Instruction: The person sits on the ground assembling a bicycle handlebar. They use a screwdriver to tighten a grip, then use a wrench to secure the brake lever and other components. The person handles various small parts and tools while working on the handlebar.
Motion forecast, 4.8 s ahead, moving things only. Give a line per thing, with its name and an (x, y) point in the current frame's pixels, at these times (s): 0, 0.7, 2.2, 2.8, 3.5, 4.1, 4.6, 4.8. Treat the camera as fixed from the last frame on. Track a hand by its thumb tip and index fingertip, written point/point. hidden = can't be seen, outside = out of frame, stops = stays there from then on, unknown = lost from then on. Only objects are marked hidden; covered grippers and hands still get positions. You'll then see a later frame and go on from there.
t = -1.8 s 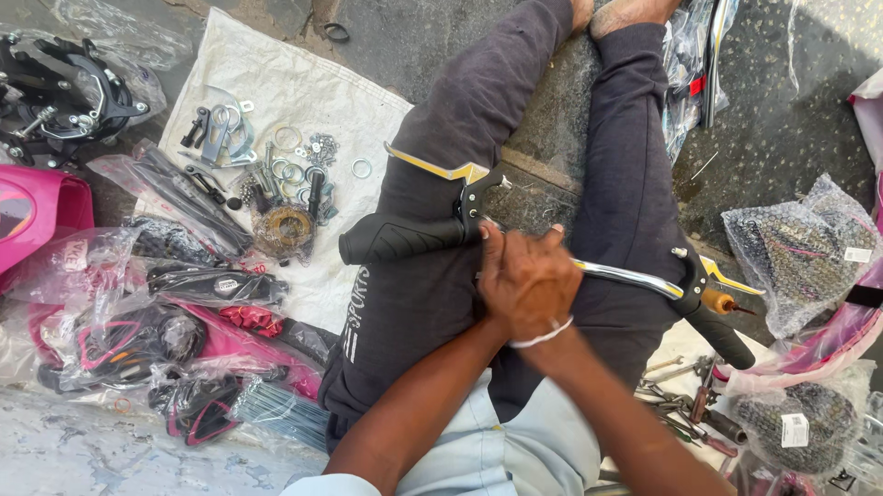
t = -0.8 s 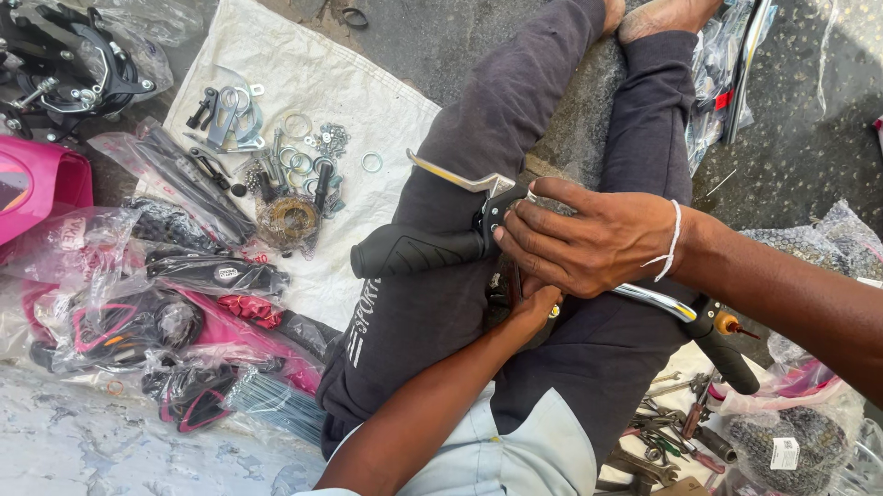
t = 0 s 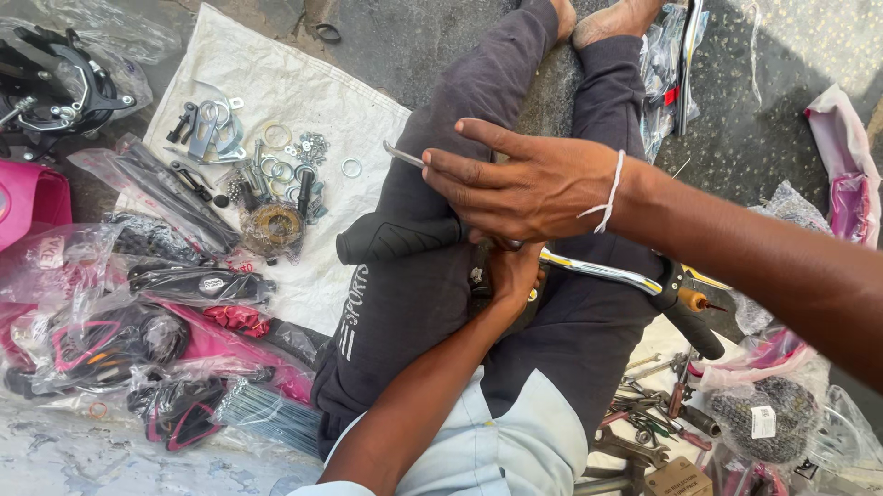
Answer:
chrome handlebar with black grips and brake levers: (535, 254) (530, 237) (534, 255) (541, 259) outside outside (117, 108) hidden
left hand: (542, 232)/(535, 252) (498, 242)/(516, 241) (537, 234)/(506, 219) (508, 243)/(528, 234) outside outside (184, 77)/(222, 63) (451, 49)/(463, 66)
right hand: (492, 211)/(450, 195) (474, 205)/(485, 214) (473, 220)/(484, 239) (481, 227)/(479, 249) (526, 38)/(512, 56) outside (654, 296)/(652, 302) (604, 412)/(603, 419)

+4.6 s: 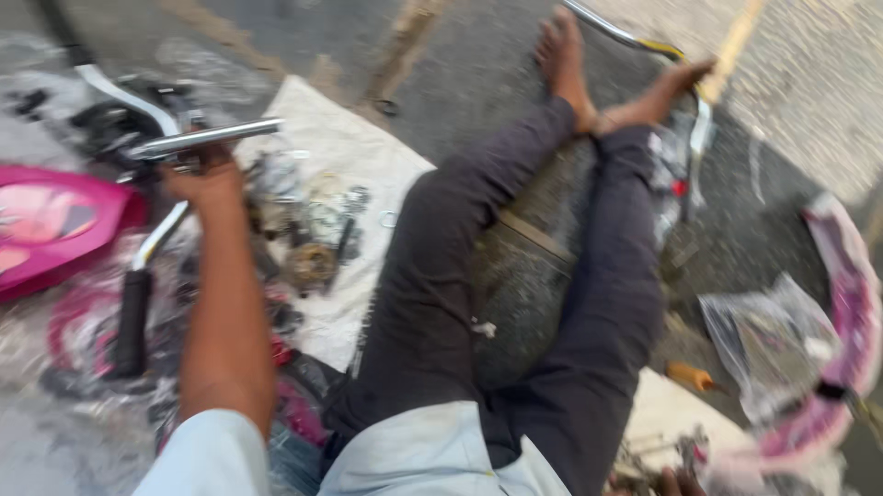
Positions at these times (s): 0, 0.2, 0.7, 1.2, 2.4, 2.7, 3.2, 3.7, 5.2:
chrome handlebar with black grips and brake levers: (186, 149) hidden hidden hidden hidden hidden (275, 180) stops
bare chrome handlebar with yellow stripes: (693, 76) (693, 76) (693, 76) (693, 76) (693, 76) (657, 96) (828, 47) (522, 334) (458, 297)
small allen key: hidden hidden (626, 453) (628, 430) stops
clear plastic bag with red label: (673, 182) (673, 182) (673, 182) (673, 182) (673, 182) (673, 182) (673, 182) (673, 182) (646, 413)
left hand: (246, 128)/(278, 120) (473, 121)/(482, 135) (610, 99)/(552, 77) (567, 54)/(508, 47) (571, 110)/(506, 51) (562, 47)/(499, 56) (520, 96)/(485, 79) (473, 332)/(475, 300) (674, 404)/(667, 376)
right hand: (653, 352)/(652, 358) (607, 473)/(606, 481) (591, 441)/(595, 446) (546, 374)/(553, 372) (657, 212)/(661, 209) (634, 179)/(652, 187) (785, 186)/(786, 214) (553, 415)/(562, 407) (741, 407)/(758, 391)

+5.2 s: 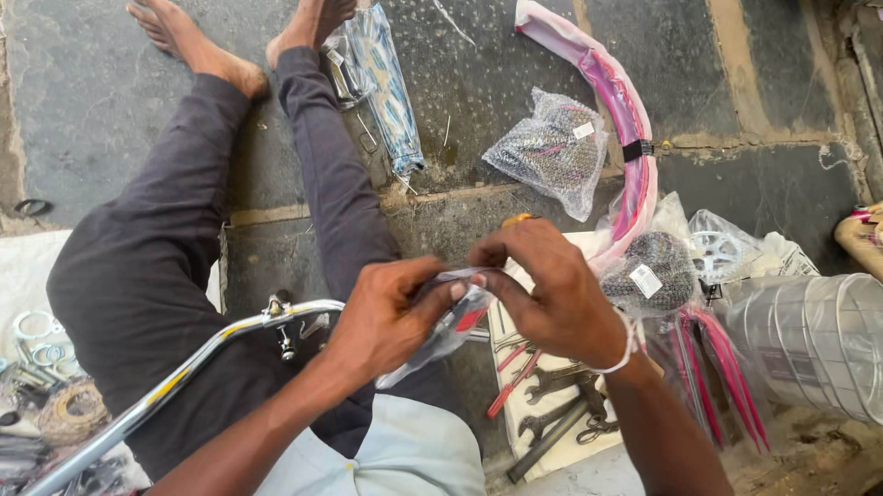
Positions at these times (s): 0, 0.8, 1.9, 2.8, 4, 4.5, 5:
clear plastic bag with red label: (453, 314) (370, 338) (365, 339) (386, 338) (411, 342) (416, 356) (415, 379)
small green-handled screwdriver: (594, 343) (594, 343) hidden (418, 368) hidden (469, 359) (479, 382)
left hand: (457, 295)/(450, 271) (327, 352)/(325, 339) (316, 346)/(325, 334) (356, 389)/(359, 335) (390, 394)/(390, 384) (384, 355)/(399, 353) (368, 351)/(385, 356)
right hand: (486, 267)/(487, 246) (502, 318)/(508, 315) (592, 336)/(598, 345) (403, 379)/(408, 353) (432, 353)/(438, 332) (442, 357)/(447, 316) (452, 359)/(441, 352)

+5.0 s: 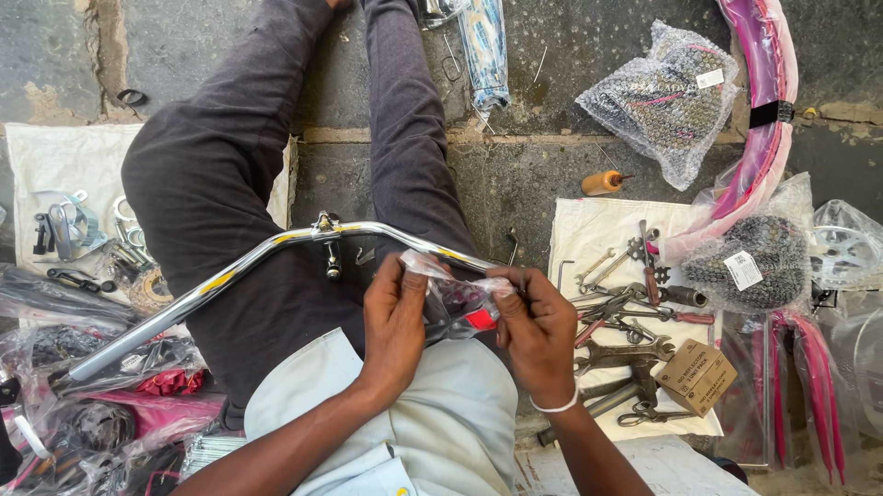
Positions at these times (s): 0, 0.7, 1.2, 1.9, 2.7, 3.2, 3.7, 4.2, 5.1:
clear plastic bag with red label: (458, 299) (474, 330) (456, 337) (415, 265) (555, 259) (676, 249) (476, 55) stops
black and silver brake lever: hidden hidden hidden hidden (467, 167) (421, 204) (511, 238) (503, 249) (433, 288)
black and silver brake lever: hidden hidden hidden hidden (474, 137) (411, 184) (507, 219) (503, 229) (499, 230)
small green-handled screwdriver: (519, 312) (529, 346) hidden hidden hidden hidden hidden (540, 292) (533, 321)
left hand: (416, 262)/(433, 272) (440, 301)/(457, 307) (425, 323)/(422, 315) (367, 206)/(392, 213) (455, 90)/(470, 108) (393, 120)/(410, 135) (476, 148)/(511, 176) (493, 180)/(508, 191) (450, 309)/(458, 280)
right hand: (498, 287)/(489, 279) (529, 322)/(513, 301) (465, 369)/(470, 325) (454, 312)/(456, 326) (639, 315)/(624, 322) (711, 256)/(702, 266) (526, 199)/(519, 190) (521, 237)/(516, 244) (475, 297)/(474, 270)

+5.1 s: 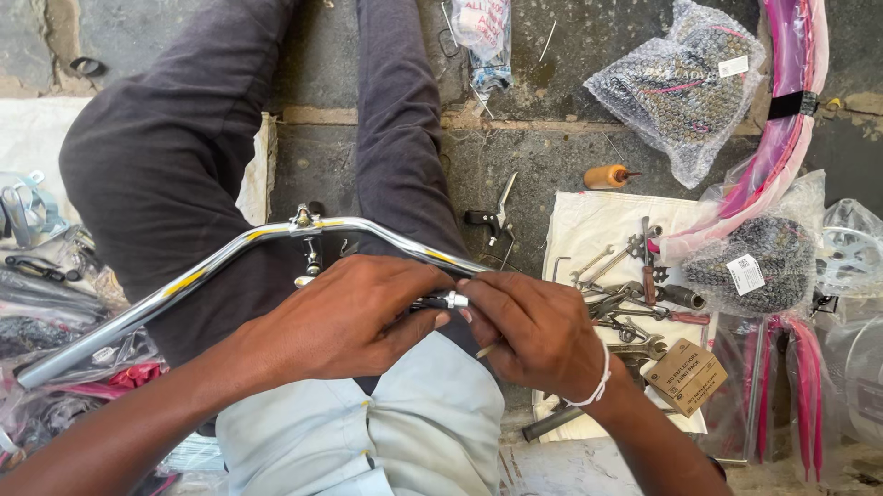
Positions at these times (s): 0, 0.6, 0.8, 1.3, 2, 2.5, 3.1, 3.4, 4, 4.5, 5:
black and silver brake lever: (421, 299) (360, 320) (354, 324) (351, 323) (298, 310) (290, 318) (275, 329) (267, 326) (248, 315) (237, 343) (246, 359)
small green-handled screwdriver: (527, 324) (515, 354) (509, 319) (515, 302) (523, 312) (523, 312) (523, 312) (523, 312) (523, 312) hidden hidden
long screwdriver with pink handle: (668, 314) (668, 314) (668, 314) (668, 314) (668, 314) (668, 314) (661, 338) (668, 347) (683, 342) (492, 339) (472, 356)
left hand: (439, 324)/(449, 290) (390, 341)/(391, 305) (384, 342)/(386, 307) (374, 330)/(371, 302) (326, 310)/(314, 282) (313, 330)/(290, 282) (313, 337)/(298, 295) (306, 341)/(298, 280) (276, 322)/(289, 284) (265, 351)/(277, 318) (272, 373)/(289, 340)
right hand: (467, 309)/(467, 281) (481, 340)/(470, 311) (494, 328)/(490, 316) (506, 303)/(508, 303) (593, 279)/(590, 290) (653, 318)/(657, 307) (624, 340)/(633, 328) (619, 342)/(625, 325) (687, 373)/(691, 366) (575, 389)/(554, 333) (562, 395)/(533, 345)

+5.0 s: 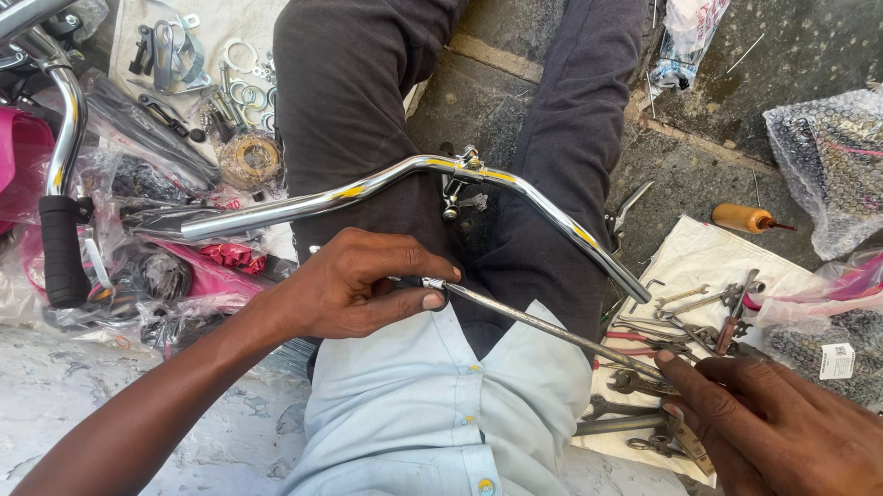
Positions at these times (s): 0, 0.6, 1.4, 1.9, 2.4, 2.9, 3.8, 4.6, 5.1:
long screwdriver with pink handle: (607, 353) (619, 354) (620, 356) (616, 356) (619, 356) (614, 355) (621, 349) (608, 372) (613, 358)
right hand: (683, 419)/(667, 362) (710, 402)/(683, 360) (693, 414)/(696, 354) (689, 414)/(704, 374) (694, 416)/(710, 376) (697, 403)/(711, 372) (703, 394)/(733, 375) (690, 418)/(693, 406) (693, 409)/(713, 378)

